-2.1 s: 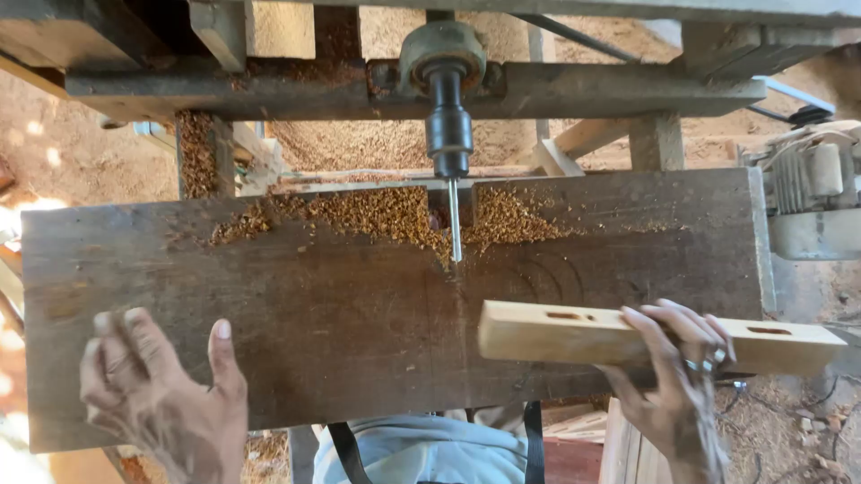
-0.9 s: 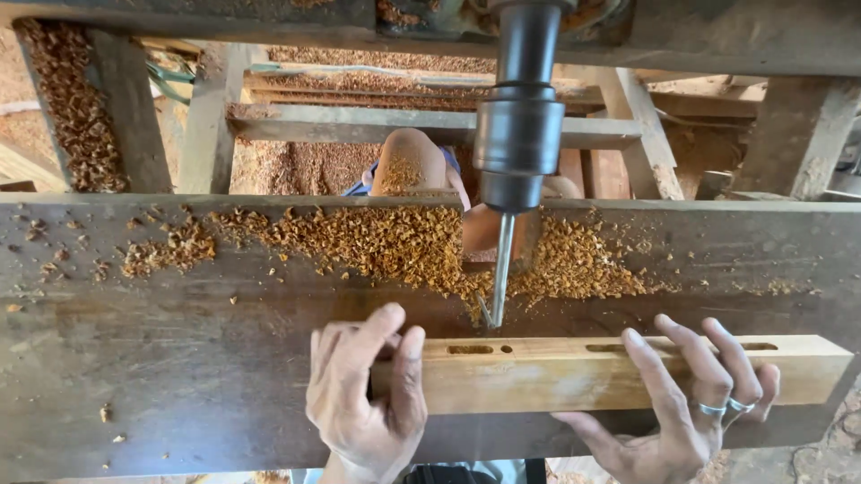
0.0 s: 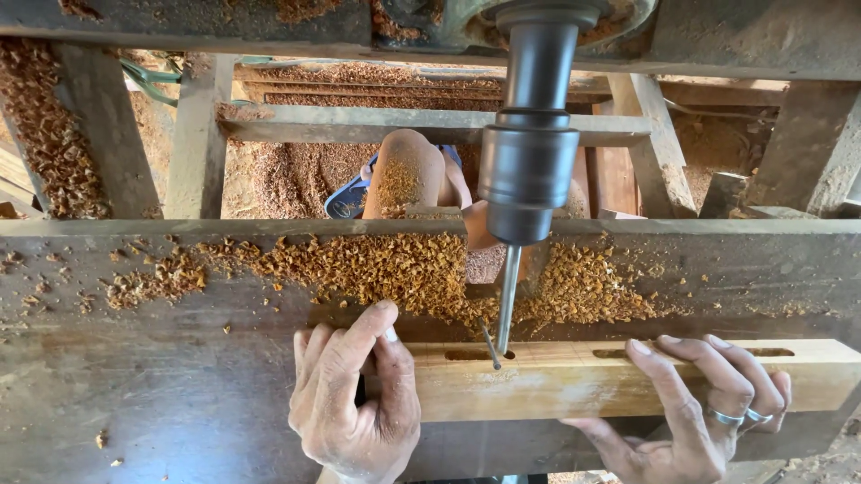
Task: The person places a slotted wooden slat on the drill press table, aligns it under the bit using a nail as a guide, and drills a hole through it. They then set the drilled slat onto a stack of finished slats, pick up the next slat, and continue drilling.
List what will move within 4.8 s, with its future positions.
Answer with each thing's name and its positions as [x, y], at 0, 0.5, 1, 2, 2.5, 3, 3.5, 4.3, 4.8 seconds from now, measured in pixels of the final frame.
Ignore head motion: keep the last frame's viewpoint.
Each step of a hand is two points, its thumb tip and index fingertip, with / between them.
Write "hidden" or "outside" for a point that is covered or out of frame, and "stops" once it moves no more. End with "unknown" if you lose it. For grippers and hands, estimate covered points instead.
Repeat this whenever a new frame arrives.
slotted wooden slat: [608, 379] [609, 374] [607, 369] [607, 362] [604, 358] [605, 356] [609, 354] [620, 371] [606, 355]
left hand: [384, 321]/[377, 302] [383, 319]/[380, 296] [380, 318]/[383, 296] [383, 312]/[386, 295] [380, 306]/[389, 302] [380, 304]/[392, 301] [381, 302]/[392, 301] [379, 319]/[388, 314] [379, 300]/[392, 304]
right hand: [567, 419]/[636, 353] [567, 414]/[634, 349] [565, 412]/[633, 345] [563, 401]/[633, 340] [565, 400]/[630, 337] [563, 397]/[632, 334] [572, 398]/[635, 335] [574, 413]/[637, 350] [564, 397]/[628, 336]

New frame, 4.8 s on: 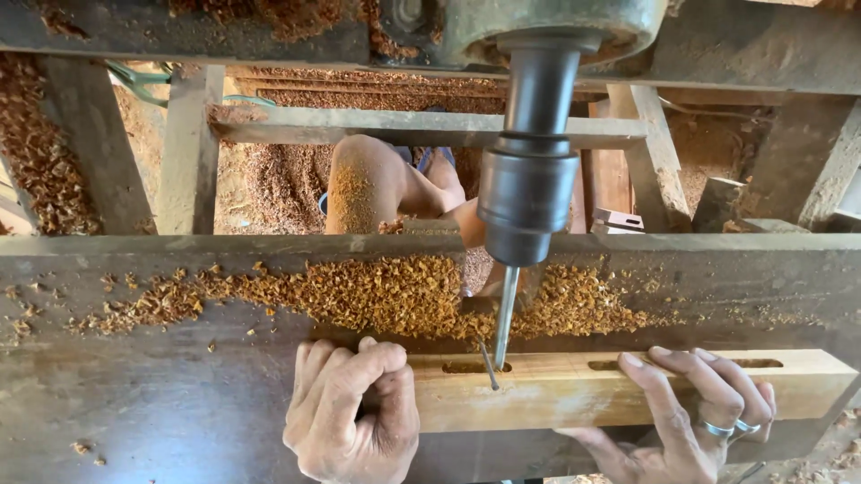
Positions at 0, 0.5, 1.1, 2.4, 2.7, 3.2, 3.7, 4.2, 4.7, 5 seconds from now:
left hand: [375, 336]/[388, 343] [372, 329]/[386, 335] [375, 331]/[389, 335] [379, 325]/[390, 329] stops

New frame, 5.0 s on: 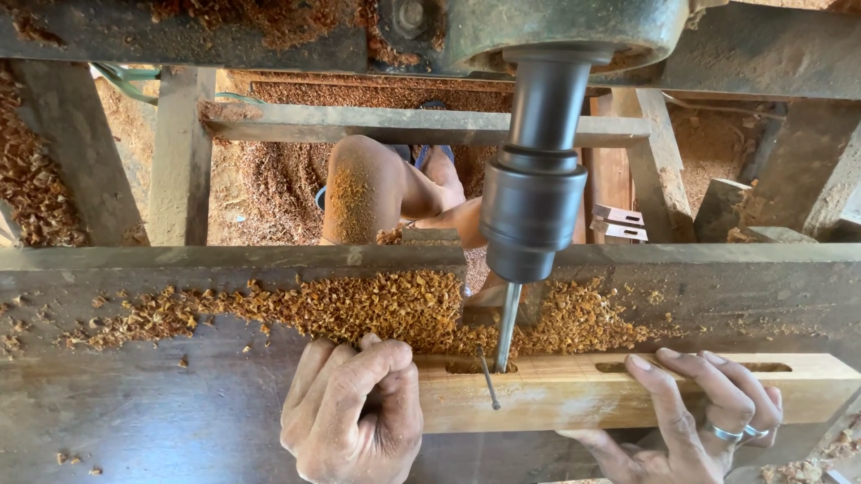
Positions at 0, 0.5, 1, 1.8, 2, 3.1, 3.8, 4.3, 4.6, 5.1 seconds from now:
slotted wooden slat: [611, 391] [611, 389] [608, 387] [625, 411] [633, 433] [599, 396] stops
left hand: [381, 333]/[392, 338] [382, 331]/[393, 337] [388, 327]/[393, 333] [387, 345]/[393, 349] [372, 366]/[381, 369] [374, 338]/[381, 342] [374, 337]/[381, 347] [380, 339]/[384, 340] [362, 340]/[377, 345] [361, 337]/[373, 343]
right hand: [569, 427]/[635, 365] [566, 429]/[633, 359] [566, 428]/[633, 358] [577, 444]/[645, 373] [569, 463]/[642, 390] [554, 434]/[624, 369] [560, 435]/[624, 370] [557, 430]/[629, 370] [551, 437]/[624, 374] [563, 437]/[627, 370]

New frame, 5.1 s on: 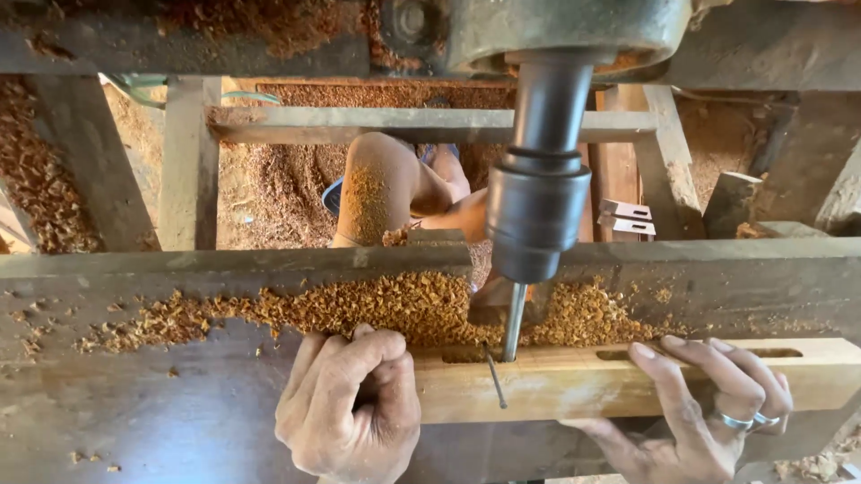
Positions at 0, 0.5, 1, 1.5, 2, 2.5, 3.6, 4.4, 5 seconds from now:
slotted wooden slat: [612, 380] [611, 386] [618, 390] [623, 388] [622, 386] [622, 385] [626, 390] [641, 400] [655, 403]
left hand: [371, 326]/[384, 332] [383, 329]/[391, 335] [386, 332]/[396, 342] [386, 329]/[397, 341] [388, 326]/[403, 337] [386, 330]/[400, 343] [384, 332]/[399, 341] [388, 335]/[400, 344] [400, 337]/[410, 347]
right hand: [575, 422]/[640, 355] [567, 425]/[639, 358] [580, 430]/[647, 362] [581, 431]/[649, 363] [574, 418]/[649, 355] [576, 425]/[644, 363] [580, 425]/[650, 359] [586, 433]/[657, 361] [601, 435]/[673, 360]

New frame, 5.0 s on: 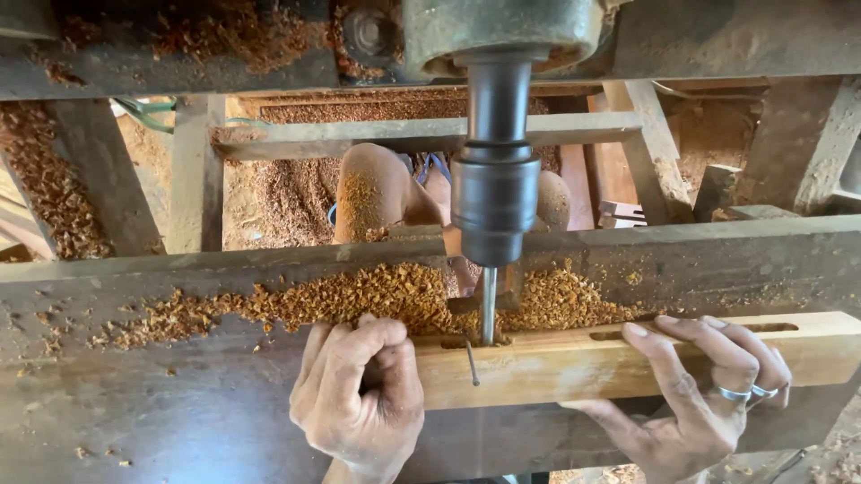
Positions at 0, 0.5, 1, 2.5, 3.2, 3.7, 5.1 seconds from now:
slotted wooden slat: [609, 363] [597, 352] [591, 358] [659, 483] outside outside [614, 378]
left hand: [382, 316]/[388, 322] [398, 311]/[399, 312] [368, 310]/[374, 316] outside outside outside [437, 437]/[395, 357]
right hand: [569, 400]/[633, 330] [558, 391]/[628, 321] [545, 398]/[610, 326] outside/[752, 430] outside [648, 466]/outside [589, 426]/[627, 353]

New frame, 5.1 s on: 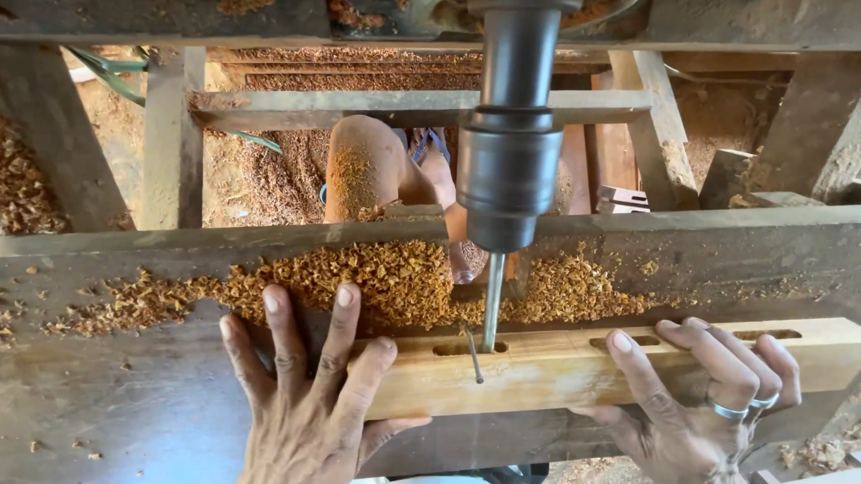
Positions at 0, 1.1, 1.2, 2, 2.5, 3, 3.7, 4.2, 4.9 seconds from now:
slotted wooden slat: [605, 367] [623, 351] [618, 352] [619, 347] [618, 348] [636, 353] [612, 353] [620, 355] [626, 357]
left hand: [423, 422]/[382, 340] [449, 403]/[412, 316] [436, 405]/[397, 318] [432, 394]/[393, 315] [426, 395]/[389, 311] [465, 395]/[435, 315] [429, 403]/[386, 316] [442, 403]/[395, 319] [436, 400]/[394, 311]
right hand: [577, 415]/[620, 343] [601, 398]/[645, 324] [596, 399]/[638, 325] [594, 391]/[636, 321] [585, 389]/[631, 321] [624, 397]/[664, 326] [603, 396]/[643, 327] stops

